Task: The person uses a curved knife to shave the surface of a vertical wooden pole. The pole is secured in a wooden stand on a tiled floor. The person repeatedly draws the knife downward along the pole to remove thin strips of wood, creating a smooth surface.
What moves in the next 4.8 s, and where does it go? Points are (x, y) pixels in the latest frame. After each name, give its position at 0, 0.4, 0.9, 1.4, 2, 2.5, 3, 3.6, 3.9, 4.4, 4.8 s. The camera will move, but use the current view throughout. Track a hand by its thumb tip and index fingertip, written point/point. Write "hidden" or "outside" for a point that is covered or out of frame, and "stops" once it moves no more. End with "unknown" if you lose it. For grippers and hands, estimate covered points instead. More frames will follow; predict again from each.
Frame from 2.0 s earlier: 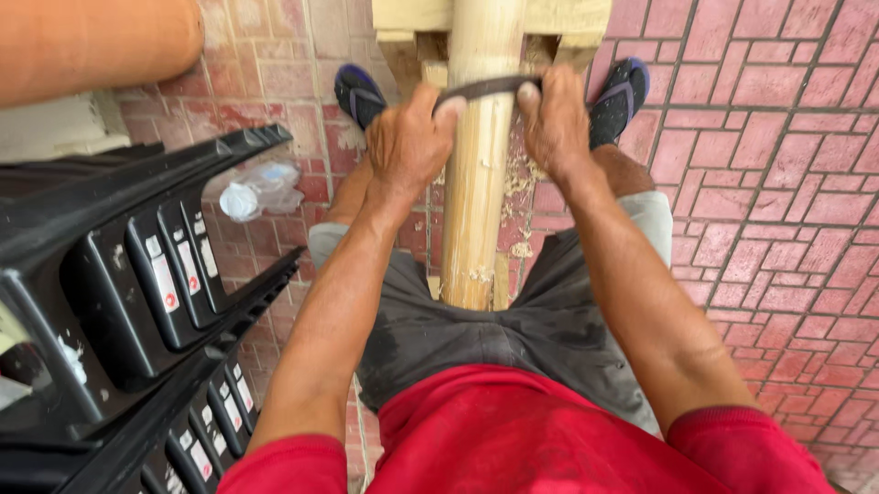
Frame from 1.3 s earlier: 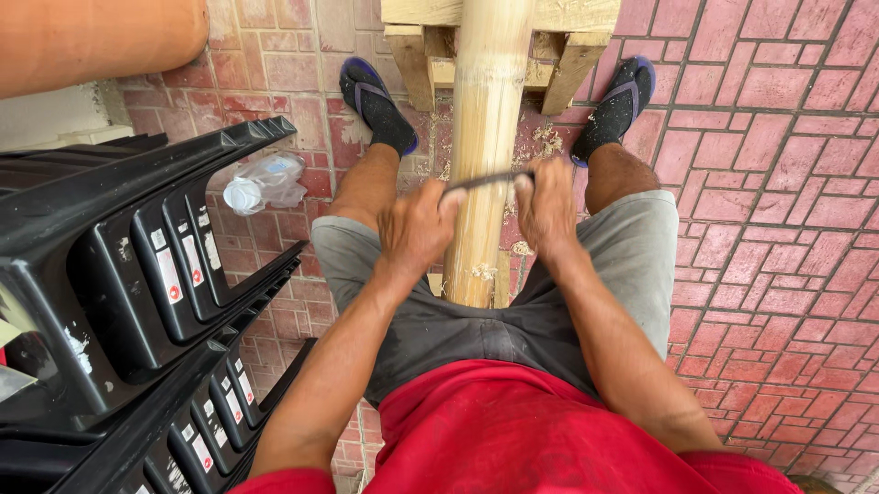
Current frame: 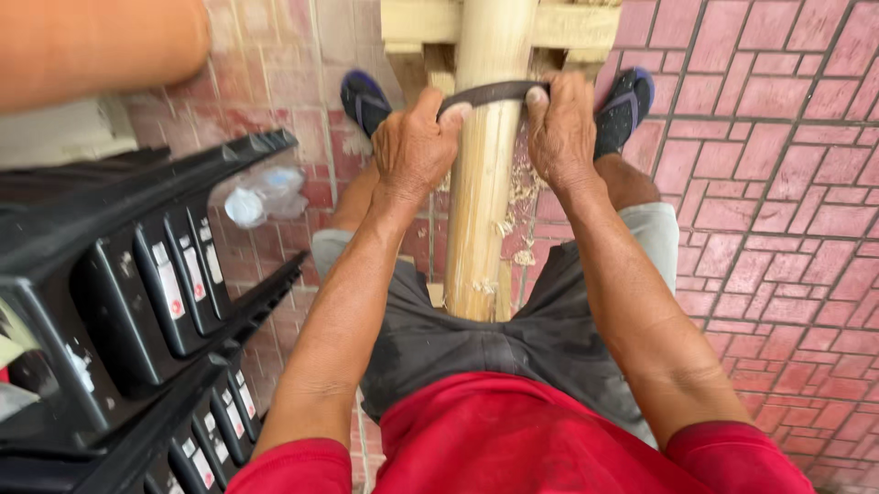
curved dark metal knife: (492, 92) (491, 74) (483, 166) (489, 107) (485, 76) (486, 76) (486, 124) (484, 262) (482, 273) (482, 119) (477, 245)
left hand: (461, 87)/(445, 99) (460, 106)/(442, 118) (456, 182)/(437, 189) (461, 108)/(438, 116) (455, 103)/(436, 115) (456, 107)/(435, 116) (459, 144)/(436, 153) (457, 284)/(440, 285) (453, 295)/(439, 291) (453, 138)/(434, 141) (451, 243)/(436, 244)
right hand: (539, 68)/(546, 63) (530, 90)/(540, 85) (518, 164)/(531, 153) (525, 97)/(538, 84) (522, 89)/(538, 72) (522, 94)/(536, 78) (524, 120)/(539, 109) (512, 259)/(523, 249) (507, 271)/(518, 259) (522, 123)/(537, 112) (511, 230)/(524, 219)

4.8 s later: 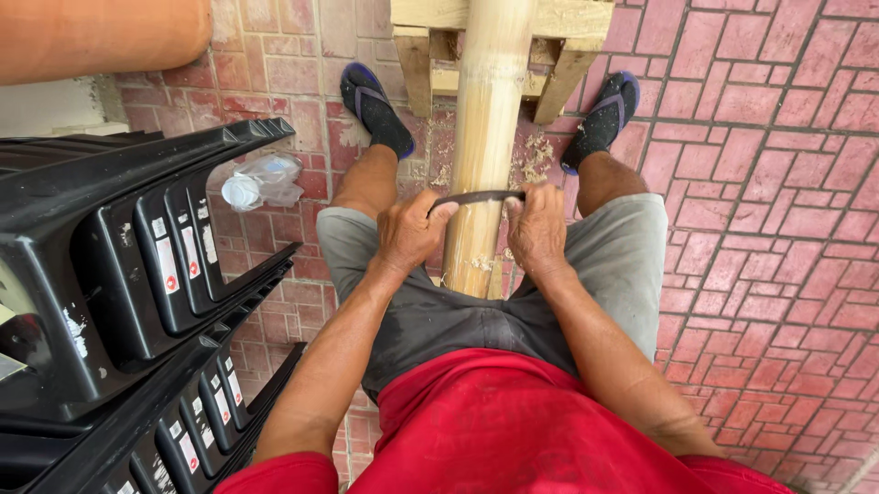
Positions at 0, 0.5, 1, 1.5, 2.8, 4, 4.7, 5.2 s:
curved dark metal knife: (478, 196) (478, 166) (490, 59) (490, 47) (487, 75) (476, 162) (476, 145) (477, 134)
left hand: (454, 189)/(439, 193) (450, 173)/(437, 177) (462, 68)/(440, 78) (462, 74)/(445, 81) (458, 101)/(440, 110) (451, 177)/(433, 184) (450, 152)/(431, 161) (447, 151)/(431, 159)
right hand: (510, 184)/(523, 173) (511, 171)/(526, 161) (523, 59)/(535, 52) (519, 69)/(535, 55) (520, 88)/(531, 76) (509, 165)/(521, 150) (509, 128)/(520, 115) (510, 129)/(521, 115)

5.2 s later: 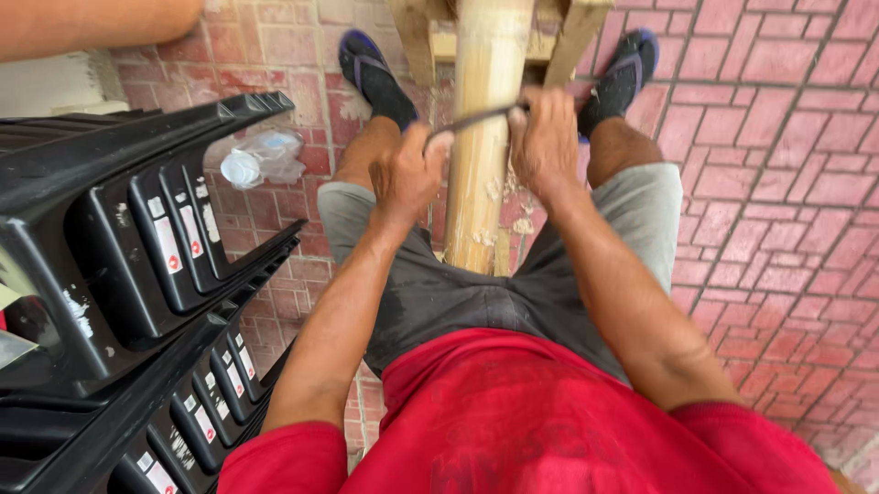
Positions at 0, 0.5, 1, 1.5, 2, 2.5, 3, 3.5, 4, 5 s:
curved dark metal knife: (477, 118) (476, 109) (475, 129) (480, 87) (478, 213) (476, 112) (471, 112) (471, 140) (472, 151) (485, 128)
left hand: (446, 136)/(430, 144) (446, 148)/(427, 158) (444, 143)/(427, 154) (448, 109)/(430, 122) (452, 223)/(439, 223) (441, 152)/(430, 153) (437, 150)/(425, 153) (439, 160)/(427, 161) (439, 157)/(429, 156) (448, 158)/(434, 160)
right hand: (512, 113)/(523, 98) (517, 118)/(522, 103) (515, 112)/(530, 76) (526, 83)/(544, 42) (514, 197)/(526, 163) (517, 111)/(531, 74) (515, 117)/(534, 77) (513, 125)/(533, 81) (514, 125)/(536, 81) (526, 123)/(553, 81)

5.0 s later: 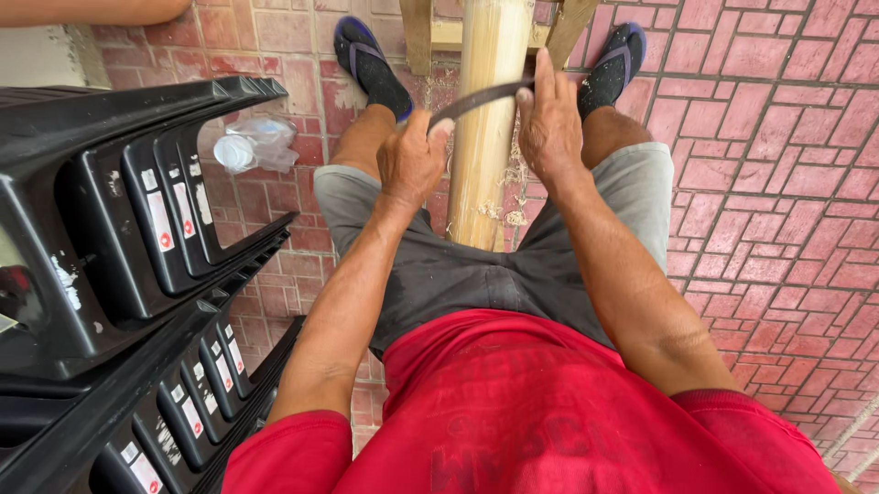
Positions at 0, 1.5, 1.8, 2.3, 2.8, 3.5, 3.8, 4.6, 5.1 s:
curved dark metal knife: (481, 97) (493, 91) (486, 137) (489, 144) (485, 198) (493, 80) (489, 151) (485, 185) (485, 157)
left hand: (444, 126)/(430, 130) (465, 108)/(449, 112) (457, 150)/(443, 154) (456, 179)/(443, 184) (457, 198)/(446, 198) (459, 108)/(444, 109) (457, 169)/(441, 173) (456, 185)/(442, 184) (454, 170)/(440, 173)
right hand: (520, 94)/(547, 51) (535, 93)/(541, 75) (523, 132)/(533, 116) (517, 161)/(522, 148) (518, 178)/(522, 167) (530, 85)/(539, 70) (522, 149)/(532, 135) (517, 178)/(526, 166) (520, 162)/(530, 149)

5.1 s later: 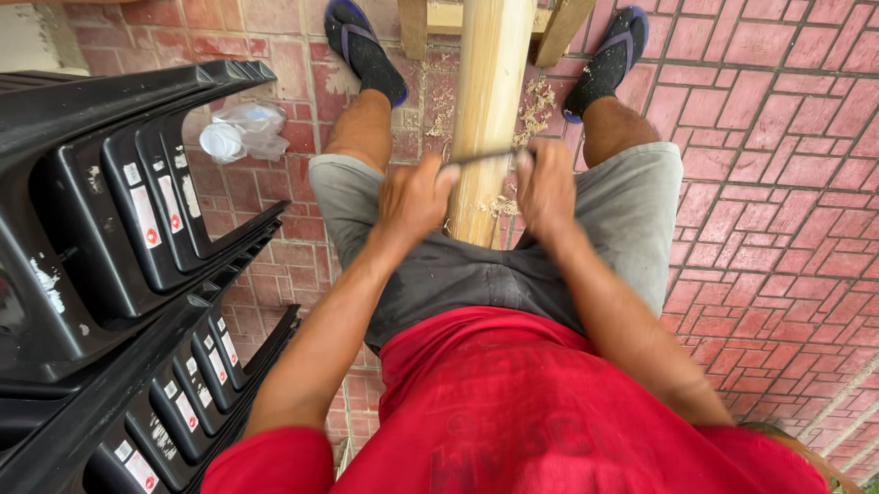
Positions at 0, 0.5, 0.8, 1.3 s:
curved dark metal knife: (486, 155) (496, 51) (482, 176) (485, 153)
left hand: (454, 169)/(440, 171) (462, 78)/(445, 81) (451, 174)/(437, 175) (455, 165)/(441, 168)
right hand: (521, 159)/(532, 147) (539, 59)/(551, 46) (517, 166)/(530, 155) (521, 150)/(532, 135)

